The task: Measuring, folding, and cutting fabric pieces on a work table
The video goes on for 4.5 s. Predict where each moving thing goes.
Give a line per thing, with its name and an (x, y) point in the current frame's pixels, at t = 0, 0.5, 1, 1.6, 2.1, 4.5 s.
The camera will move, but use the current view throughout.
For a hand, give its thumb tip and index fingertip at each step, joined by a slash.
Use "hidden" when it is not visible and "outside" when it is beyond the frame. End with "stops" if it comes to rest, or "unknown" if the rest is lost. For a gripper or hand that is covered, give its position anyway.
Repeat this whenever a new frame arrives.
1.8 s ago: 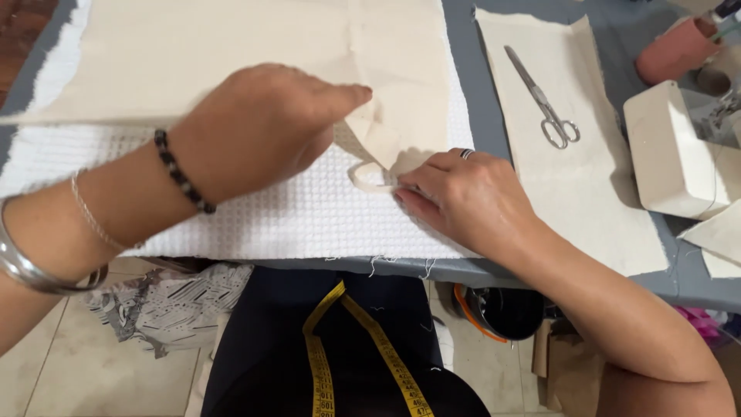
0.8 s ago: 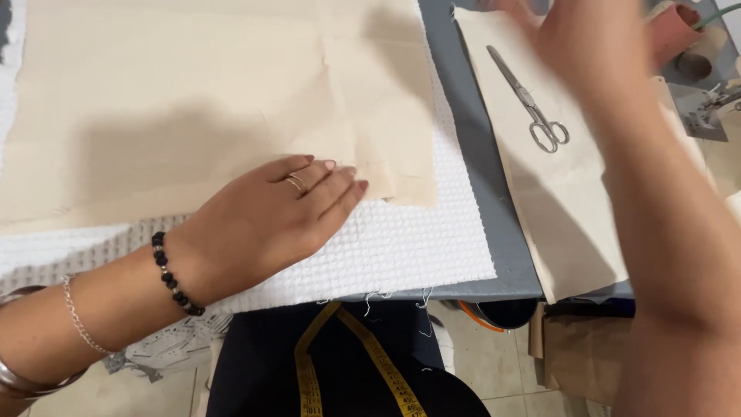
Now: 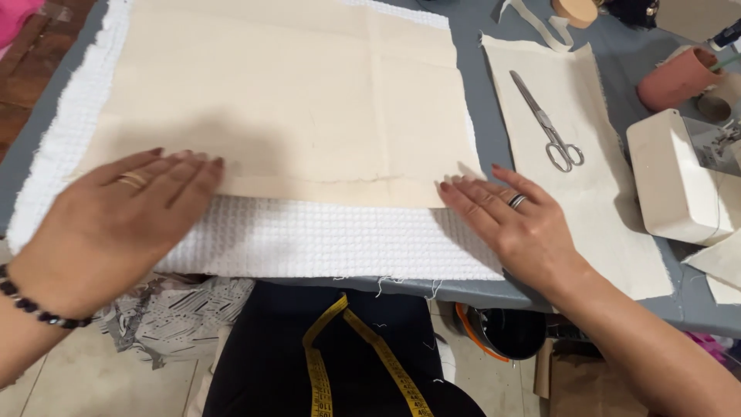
large cream fabric sheet: (284, 98) (285, 128) (281, 137) (294, 134) (303, 124) (223, 66)
left hand: (172, 211)/(219, 172) (104, 244)/(147, 221) (67, 263)/(95, 240) (298, 304)/(289, 225) (173, 246)/(180, 217) unknown
right hand: (474, 194)/(444, 184) (480, 240)/(448, 221) (484, 237)/(462, 228) (480, 240)/(463, 228) (480, 243)/(462, 229) outside

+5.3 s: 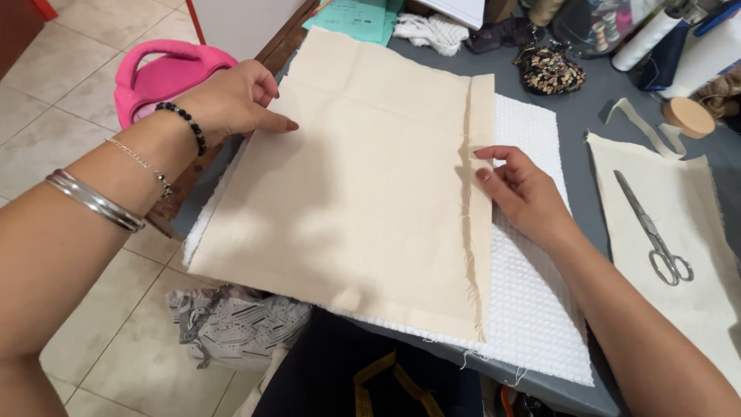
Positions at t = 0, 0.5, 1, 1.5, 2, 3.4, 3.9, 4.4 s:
large cream fabric sheet: (359, 185) (367, 187) (365, 187) (344, 180) (354, 175) (354, 183) (358, 209) (359, 207)
left hand: (295, 127)/(271, 96) (285, 124)/(261, 98) (288, 118)/(255, 116) (314, 58)/(292, 40) (316, 53)/(291, 31) (463, 152)/(478, 138) unknown
right hand: (485, 170)/(478, 159) (475, 177)/(472, 168) (472, 175)/(471, 170) (480, 174)/(476, 175) (487, 176)/(478, 174) (474, 173)/(476, 165) (465, 261)/(469, 255) (454, 351)/(461, 334)

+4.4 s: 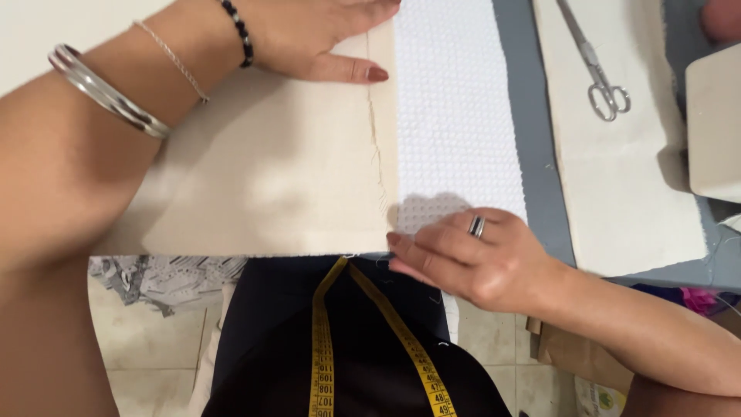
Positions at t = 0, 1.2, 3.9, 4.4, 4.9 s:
large cream fabric sheet: (226, 110) (192, 39) (375, 94) (387, 160) (391, 161)
left hand: (379, 76)/outside (400, 247)/(419, 214) unknown
right hand: (391, 262)/(394, 243) (447, 80)/(407, 63) (399, 304)/(398, 309) (615, 98)/(606, 81) (632, 100)/(640, 69)

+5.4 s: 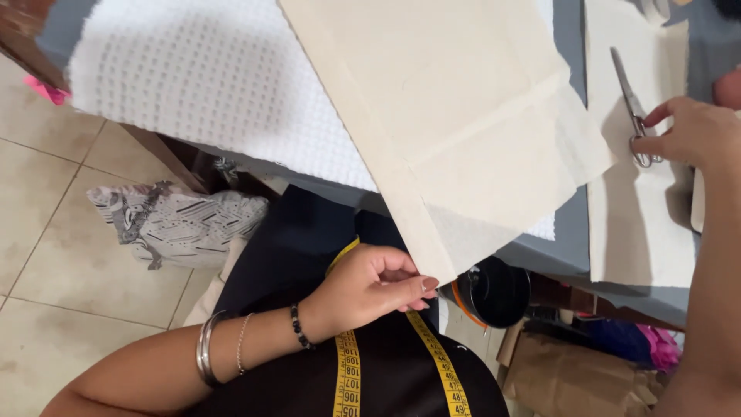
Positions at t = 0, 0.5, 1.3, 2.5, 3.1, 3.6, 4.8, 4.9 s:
large cream fabric sheet: (446, 93) (454, 130) (463, 136) (459, 134) (459, 130) (464, 145) (460, 149) (459, 149)
metal scissors: (634, 114) (703, 309) (468, 309) (467, 319) (470, 317) (476, 309) (469, 309) (469, 310)
left hand: (435, 286)/(432, 293) (434, 291)/(435, 290) (438, 290)/(443, 285) (440, 286)/(443, 283) (443, 288)/(444, 283) (446, 284)/(440, 294) (450, 281)/(440, 290) (449, 281)/(444, 288)
right hand: (634, 145)/(653, 128) (710, 268)/(696, 234) (449, 363)/(487, 339) (448, 370)/(486, 360) (448, 369)/(489, 361) (481, 369)/(488, 374) stops

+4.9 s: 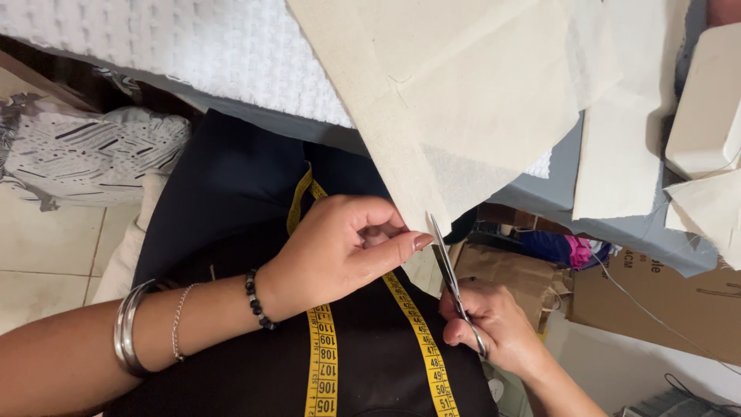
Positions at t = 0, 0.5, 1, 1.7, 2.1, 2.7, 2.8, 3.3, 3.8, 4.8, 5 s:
large cream fabric sheet: (446, 64) (442, 58) (444, 55) (445, 46) (442, 41) (436, 40) (433, 45) (433, 37) (432, 33) (424, 21) (425, 20)
left hand: (427, 244)/(419, 250) (426, 244)/(413, 253) (421, 232)/(402, 245) (424, 231)/(397, 249) (413, 225)/(409, 233) (419, 226)/(405, 237) (418, 232)/(408, 242) (414, 224)/(400, 238) (414, 222)/(403, 231) (401, 206)/(390, 220) (404, 204)/(385, 224)
right hand: (448, 328)/(457, 326) (447, 329)/(459, 331) (459, 331)/(467, 330) (452, 324)/(459, 328) (449, 324)/(461, 331) (466, 329)/(479, 324) (463, 332)/(478, 326) (451, 328)/(464, 328) (453, 329)/(469, 334) (448, 320)/(463, 327) (450, 319)/(465, 329)

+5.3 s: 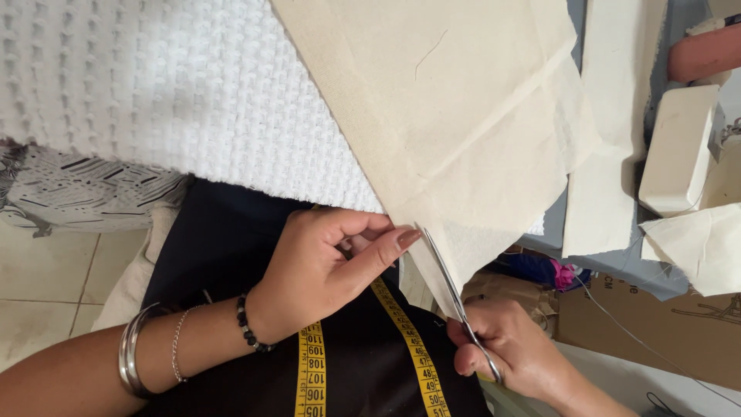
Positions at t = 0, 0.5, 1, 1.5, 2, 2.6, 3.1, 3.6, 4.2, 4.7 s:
large cream fabric sheet: (440, 93) (437, 82) (437, 78) (434, 73) (433, 76) (432, 70) (429, 60) (428, 43) (423, 30) (412, 31)
metal scissors: (456, 298) (452, 287) (452, 287) (461, 289) (457, 277) (455, 273) (445, 254) (442, 255) (433, 237) (432, 237)
right hand: (464, 356)/(479, 353) (458, 344)/(469, 341) (460, 345)/(470, 352) (475, 359)/(497, 357) (461, 343)/(483, 342) (455, 339)/(473, 340) (449, 314)/(459, 324) (443, 315)/(457, 324) (436, 298)/(465, 305) (433, 295)/(457, 309)

